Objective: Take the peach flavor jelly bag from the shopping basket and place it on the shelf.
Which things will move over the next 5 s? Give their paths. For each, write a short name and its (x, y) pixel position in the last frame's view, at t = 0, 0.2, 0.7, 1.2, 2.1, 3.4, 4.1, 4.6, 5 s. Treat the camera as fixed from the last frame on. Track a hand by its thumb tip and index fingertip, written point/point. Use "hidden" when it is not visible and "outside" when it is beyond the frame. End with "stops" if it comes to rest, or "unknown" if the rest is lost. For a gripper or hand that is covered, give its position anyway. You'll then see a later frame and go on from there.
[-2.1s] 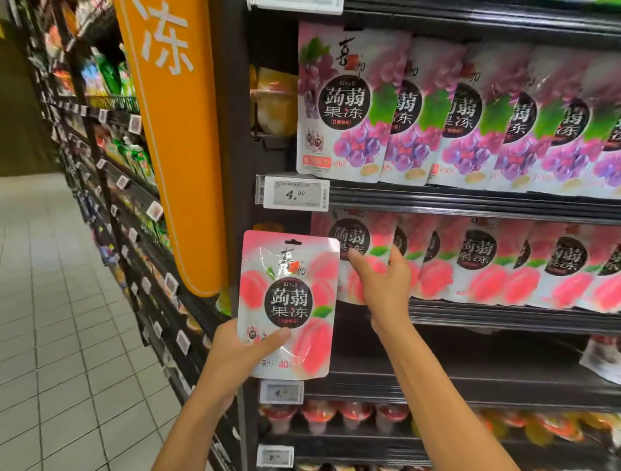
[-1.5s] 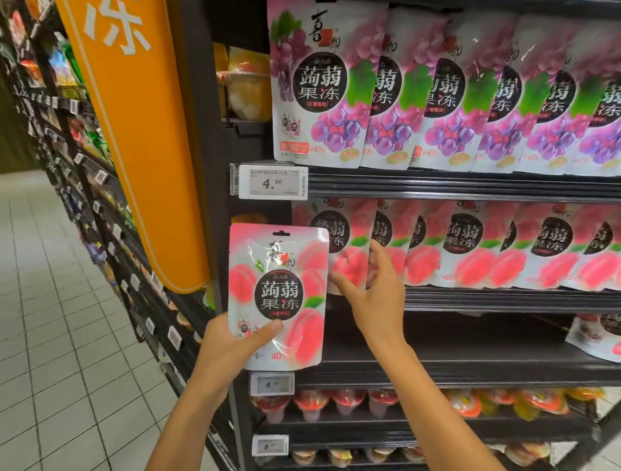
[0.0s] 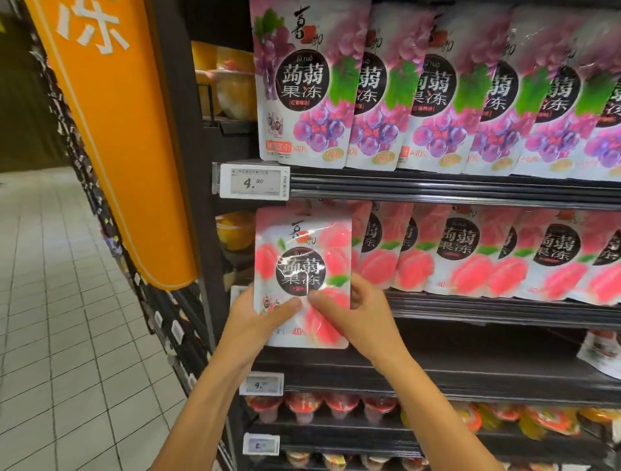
pink peach jelly bag: (302, 275) (302, 255) (295, 242) (295, 242) (289, 241) stops
pink peach jelly bag: (357, 233) (357, 233) (357, 233) (347, 240) (362, 241) (355, 244) stops
left hand: (304, 300)/(290, 280) (275, 262)/(251, 248) (284, 283)/(279, 250) (302, 290)/(303, 248) (353, 292)/(358, 255) (432, 308)/(438, 272) (477, 309)/(485, 274) (512, 309)/(521, 272) (538, 314)/(549, 277)
right hand: (312, 292)/(314, 283) (311, 263)/(313, 258) (310, 256)/(320, 239) (351, 267)/(352, 262) (401, 266)/(401, 265) (498, 275)/(504, 272) (539, 275)/(538, 274) (549, 278)/(539, 279) (596, 276)/(595, 274)

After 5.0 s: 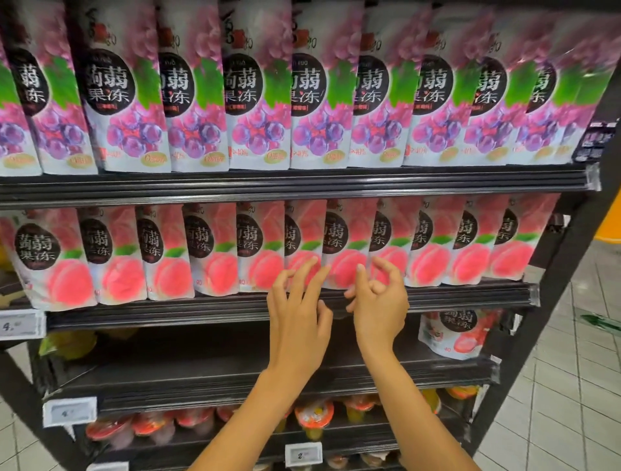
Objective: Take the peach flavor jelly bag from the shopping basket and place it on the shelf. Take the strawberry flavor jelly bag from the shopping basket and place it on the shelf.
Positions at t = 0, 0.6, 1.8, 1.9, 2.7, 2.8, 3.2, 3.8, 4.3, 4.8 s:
red strawberry jelly bag: hidden hidden hidden hidden outside outside outside outside outside (390, 458)
red strawberry jelly bag: hidden hidden hidden hidden outside outside outside outside outside (284, 447)
left hand: (318, 306)/(323, 268) (344, 306)/(350, 270) (363, 338)/(371, 314) (350, 364)/(360, 342) outside outside outside outside outside outside/(272, 444)
right hand: (363, 263)/(369, 260) (395, 260)/(395, 256) (409, 313)/(396, 317) (399, 341)/(384, 347) outside outside outside outside outside outside

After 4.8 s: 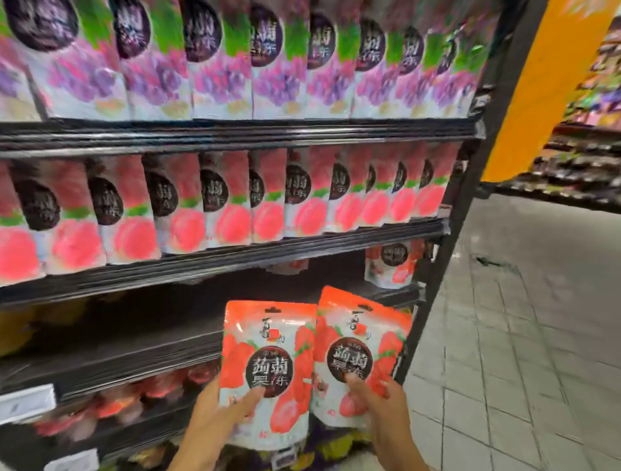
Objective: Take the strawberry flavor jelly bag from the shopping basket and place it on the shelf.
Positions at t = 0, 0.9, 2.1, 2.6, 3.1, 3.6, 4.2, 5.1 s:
red strawberry jelly bag: (356, 358) (420, 308) (386, 271) (388, 273) (381, 269) (374, 270) (381, 268) (381, 268)
red strawberry jelly bag: (269, 374) (357, 313) (355, 300) (356, 300) (351, 301) (351, 300) (364, 292) (354, 277)
left hand: (269, 399)/(258, 374) (362, 324)/(353, 327) (358, 302)/(344, 301) (359, 304)/(348, 301) (352, 305)/(340, 303) (352, 304)/(339, 302) (364, 291)/(351, 289) (348, 301)/(350, 283)
right hand: (337, 384)/(352, 381) (423, 321)/(422, 309) (387, 268)/(386, 262) (390, 271)/(387, 269) (383, 268)/(386, 280) (384, 279)/(386, 279) (377, 295)/(375, 295) (373, 295)/(371, 287)

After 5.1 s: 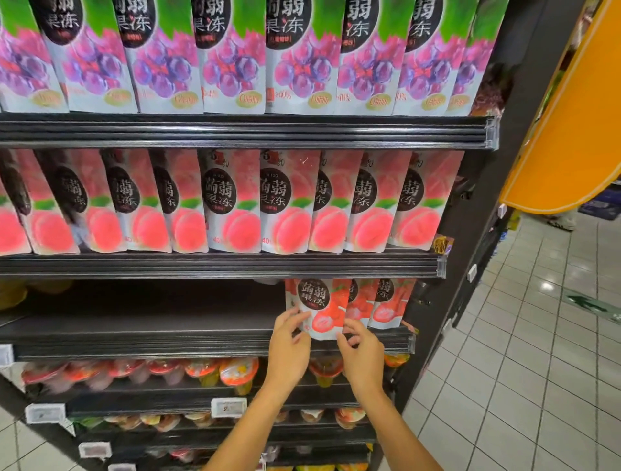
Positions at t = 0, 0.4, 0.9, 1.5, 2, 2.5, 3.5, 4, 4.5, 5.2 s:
red strawberry jelly bag: hidden hidden hidden outside outside outside outside (196, 435) (234, 383) (256, 345)
red strawberry jelly bag: hidden hidden hidden hidden outside outside outside (108, 423) (170, 371) (191, 357)
left hand: (301, 332)/(310, 311) (312, 328)/(309, 306) (303, 340)/(305, 323) outside outside outside outside (96, 450)/(88, 420) (156, 373)/(156, 360) (180, 357)/(179, 344)
right hand: (338, 331)/(339, 320) (341, 324)/(344, 319) (338, 340)/(342, 340) outside outside outside outside (179, 468)/(213, 444) (232, 400)/(255, 392) (265, 358)/(274, 345)

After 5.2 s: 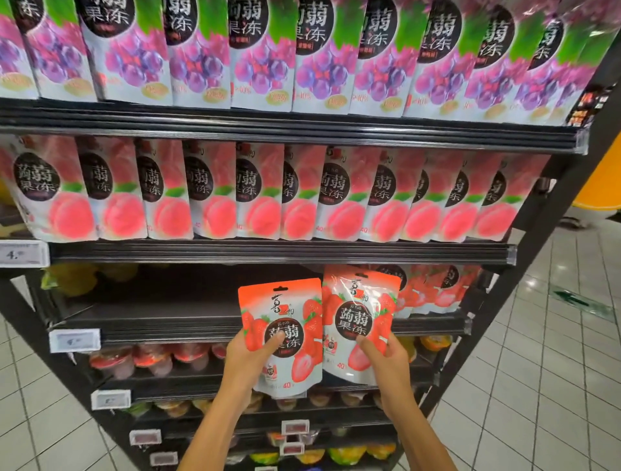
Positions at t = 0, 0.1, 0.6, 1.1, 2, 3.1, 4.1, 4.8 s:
red strawberry jelly bag: (357, 323) (355, 320) (346, 293) (344, 291) (354, 288) stops
red strawberry jelly bag: (283, 338) (282, 338) (276, 340) (278, 342) (294, 335) (314, 290) (308, 287) (308, 287)
left hand: (283, 336)/(275, 325) (282, 335)/(274, 325) (275, 339)/(268, 329) (277, 341)/(270, 332) (294, 331)/(282, 321) (304, 321)/(297, 296) outside unknown
right hand: (356, 338)/(362, 325) (355, 332)/(360, 321) (350, 290)/(352, 288) (348, 303)/(356, 291) (367, 312)/(368, 309) (333, 312)/(332, 301) (300, 465)/outside outside

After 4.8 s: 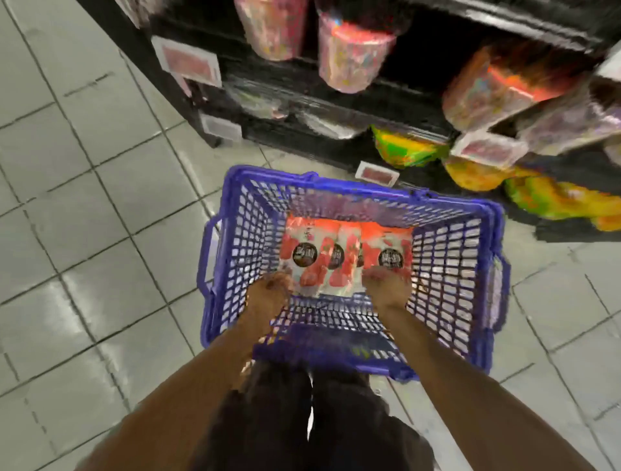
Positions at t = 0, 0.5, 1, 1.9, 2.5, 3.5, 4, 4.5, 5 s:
red strawberry jelly bag: (341, 257) (357, 253) outside hidden hidden hidden hidden hidden hidden
right hand: (367, 279)/(361, 276) (342, 264)/(345, 269) outside unknown

